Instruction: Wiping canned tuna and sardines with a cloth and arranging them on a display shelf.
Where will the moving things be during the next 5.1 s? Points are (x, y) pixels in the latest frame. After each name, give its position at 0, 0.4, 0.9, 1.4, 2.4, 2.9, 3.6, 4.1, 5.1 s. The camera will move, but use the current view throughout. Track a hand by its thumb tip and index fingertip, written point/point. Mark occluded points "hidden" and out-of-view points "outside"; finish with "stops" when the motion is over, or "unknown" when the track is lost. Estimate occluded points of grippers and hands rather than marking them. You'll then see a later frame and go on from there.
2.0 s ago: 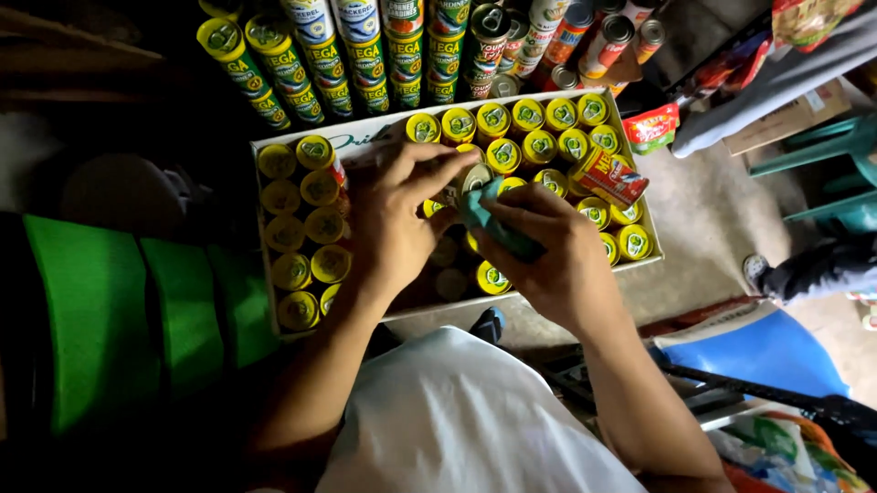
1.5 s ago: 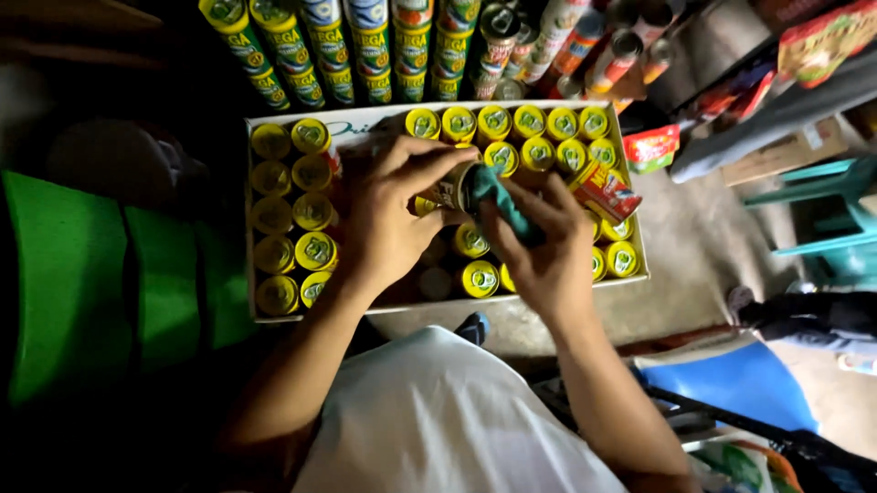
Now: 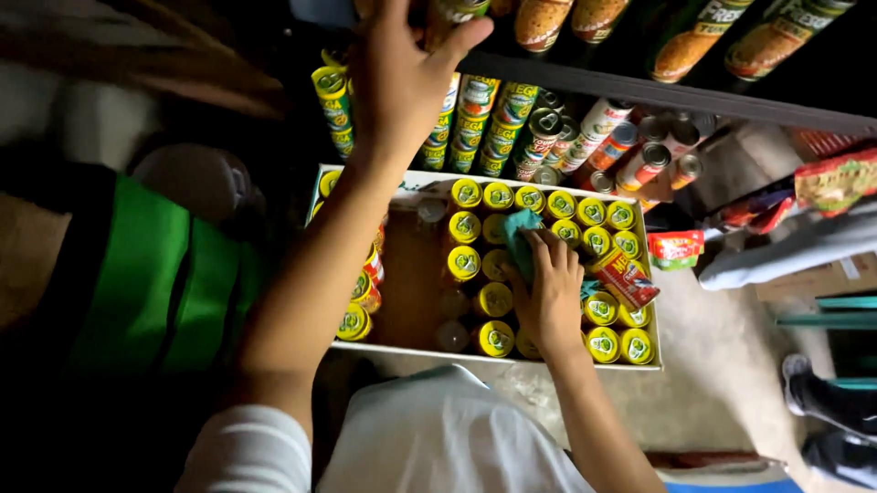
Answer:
teal cloth: (525, 240) (524, 237) (525, 234) (524, 230) (532, 223) (559, 250) (629, 231) (689, 213) (718, 387)
green Fresca tuna can: (456, 14) outside outside hidden hidden hidden hidden hidden hidden
green Fresca tuna can: (454, 301) (454, 301) (454, 301) (454, 301) (440, 281) (518, 233) hidden hidden (636, 379)
left hand: (484, 24)/outside outside (472, 7)/outside (460, 267)/(463, 229) (415, 265)/(440, 262) (506, 205)/(524, 195) (530, 227)/(549, 226) (633, 191)/(661, 188) (632, 338)/(656, 342)
right hand: (507, 268)/(530, 229) (506, 263)/(531, 226) (508, 262)/(531, 226) (510, 255)/(529, 222) (519, 252)/(541, 216) (551, 263)/(572, 236) (615, 256)/(641, 218) (657, 232)/(729, 203) (718, 413)/(701, 380)

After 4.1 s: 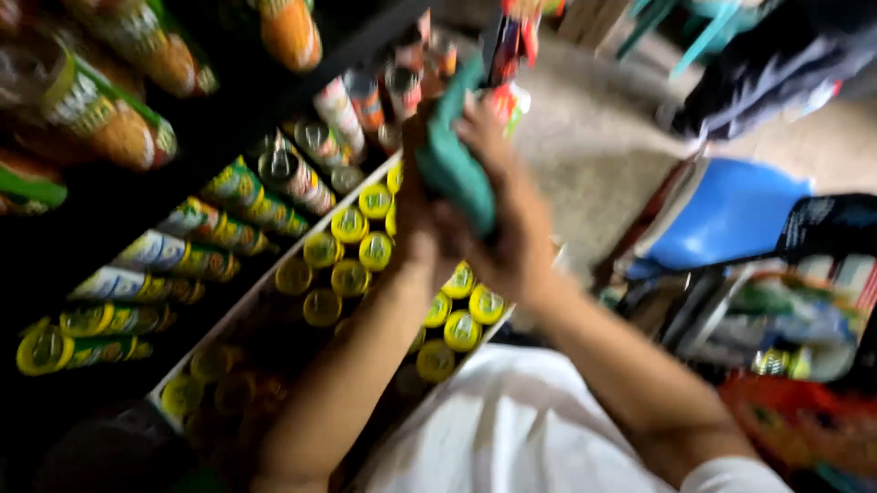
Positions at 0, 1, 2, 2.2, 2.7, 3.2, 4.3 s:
teal cloth: (456, 157) (625, 245) (586, 334) (587, 235) (478, 279) (363, 328) (430, 266)
green Fresca tuna can: hidden (569, 297) (579, 333) (581, 340) (407, 351) (301, 353) (355, 258)
left hand: (418, 146)/(442, 115) (529, 271)/(557, 245) (539, 324)/(536, 279) (536, 334)/(539, 299) (440, 343)/(405, 306) (339, 343)/(317, 301) (337, 272)/(354, 252)
right hand: (451, 194)/(476, 123) (640, 278)/(612, 248) (611, 361)/(596, 307) (615, 270)/(576, 248) (475, 319)/(468, 272) (368, 355)/(359, 326) (434, 284)/(418, 257)

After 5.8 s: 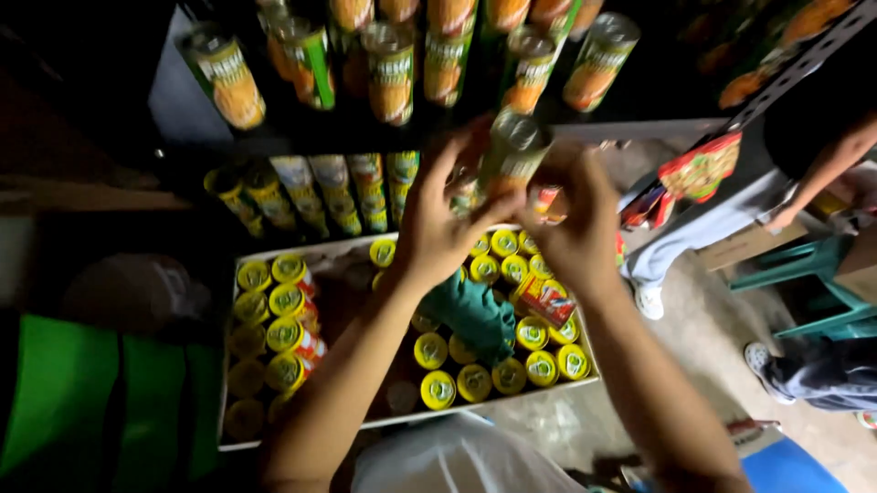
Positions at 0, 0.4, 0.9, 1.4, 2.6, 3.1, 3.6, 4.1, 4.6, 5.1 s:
teal cloth: (473, 315) (473, 315) (473, 315) (473, 315) (431, 260) (453, 291) (460, 286) (449, 284) (431, 292) (449, 315)
green Fresca tuna can: (508, 159) outside outside outside outside hidden hidden hidden hidden hidden
green Fresca tuna can: (401, 396) (401, 396) (401, 396) hidden hidden hidden (394, 360) (353, 313) (395, 344) (433, 320)
left hand: (516, 194)/(484, 128) (536, 99)/(498, 26) (530, 113)/(485, 40) (489, 178)/(471, 111) (347, 299)/(309, 270) (402, 371)/(387, 363) (409, 374)/(403, 345) (304, 306)/(359, 288) (369, 320)/(413, 316) (425, 289)/(433, 267)
right hand: (506, 201)/(539, 153) (535, 11)/outside (517, 36)/outside (550, 167)/(584, 118) (440, 309)/(456, 261) (468, 333)/(486, 290) (476, 326)/(487, 284) (459, 323)/(474, 279) (435, 326)/(445, 272) (471, 302)/(468, 282)

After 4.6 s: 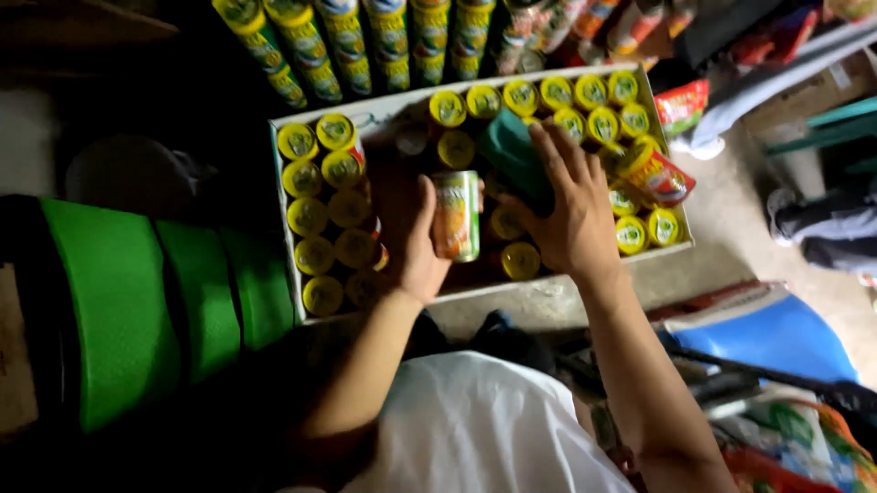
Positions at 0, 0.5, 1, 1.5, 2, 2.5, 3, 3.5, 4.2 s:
teal cloth: (513, 155) (541, 186) (562, 169) (589, 133) (601, 137) (554, 192) (538, 201) (568, 170) (557, 171)
green Fresca tuna can: (456, 215) (521, 196) (552, 186) (582, 176) (615, 187) (618, 159) (595, 153) (583, 145) (541, 145)
left hand: (424, 184)/(474, 182) (502, 149)/(506, 120) (523, 132)/(526, 118) (513, 140)/(538, 120) (526, 133)/(560, 114) (519, 125)/(571, 118) (491, 108)/(549, 104) (518, 126)/(546, 119) (524, 148)/(482, 99)
right hand: (510, 198)/(539, 129) (584, 174)/(579, 146) (578, 180)/(607, 162) (577, 165)/(610, 133) (612, 148)/(638, 131) (588, 183)/(611, 155) (575, 198)/(591, 173) (574, 199)/(591, 166) (551, 218)/(567, 183)

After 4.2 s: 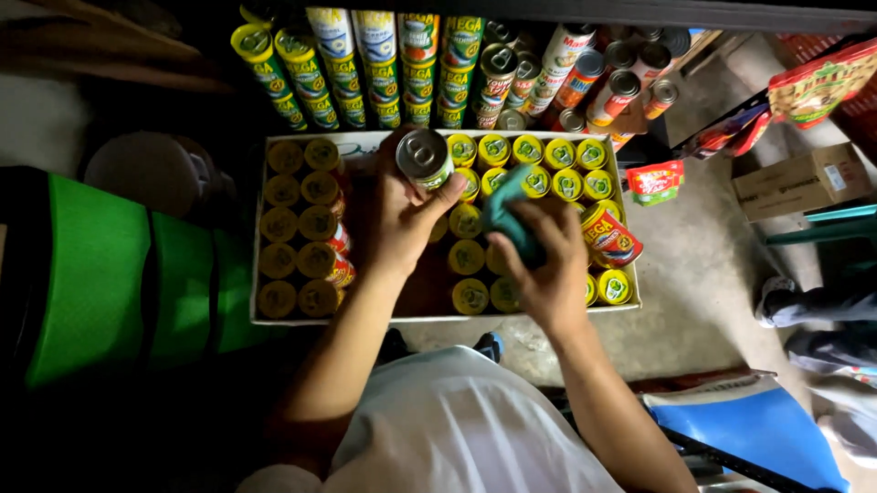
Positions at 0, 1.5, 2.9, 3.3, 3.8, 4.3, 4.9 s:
teal cloth: (511, 212) (513, 230) (508, 204) stops
green Fresca tuna can: (426, 162) (472, 198) (567, 184) outside outside outside outside
left hand: (460, 181)/(429, 137) (459, 203)/(481, 169) (544, 248)/(538, 165) (524, 169)/(519, 91) (803, 16)/outside (753, 15)/outside (724, 50)/outside
right hand: (485, 247)/(500, 216) (503, 232)/(508, 204) (561, 215)/(586, 157) outside outside outside outside

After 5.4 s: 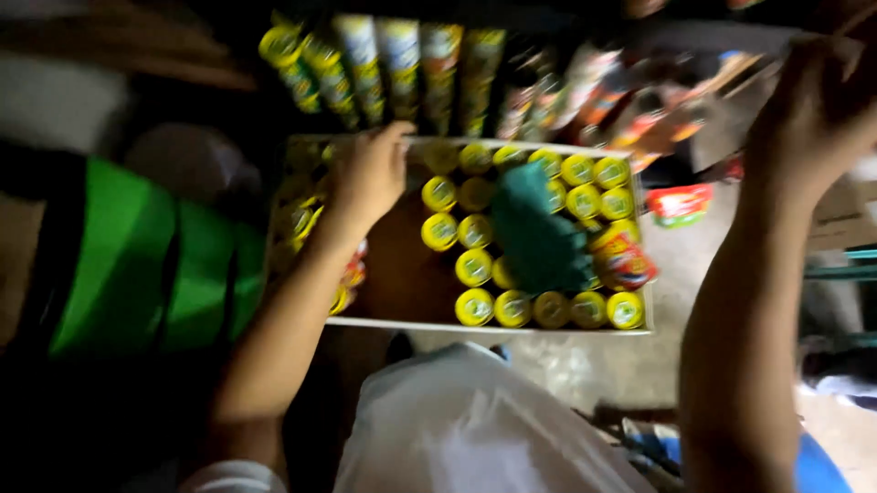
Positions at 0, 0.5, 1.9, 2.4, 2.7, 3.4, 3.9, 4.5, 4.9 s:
teal cloth: (537, 233) (560, 210) (562, 214) (566, 234) (560, 224) (574, 205) (496, 231) (481, 287) (481, 286)
green Fresca tuna can: hidden (420, 174) (522, 244) (539, 243) (529, 232) (523, 250) (457, 223) (407, 194) (427, 204)
left hand: (408, 150)/(418, 134) (422, 190)/(430, 178) (494, 216)/(515, 201) (511, 218)/(515, 203) (521, 220)/(531, 200) (500, 219)/(535, 212) (440, 200)/(481, 195) (382, 179)/(425, 188) (401, 202)/(443, 199)
right hand: (797, 65)/(803, 55) (508, 241)/(505, 199) (551, 232)/(557, 194) (585, 226)/(569, 199) (554, 251)/(576, 209) (547, 234)/(573, 189) (470, 237)/(499, 197) (437, 287)/(452, 255) (437, 276)/(449, 246)

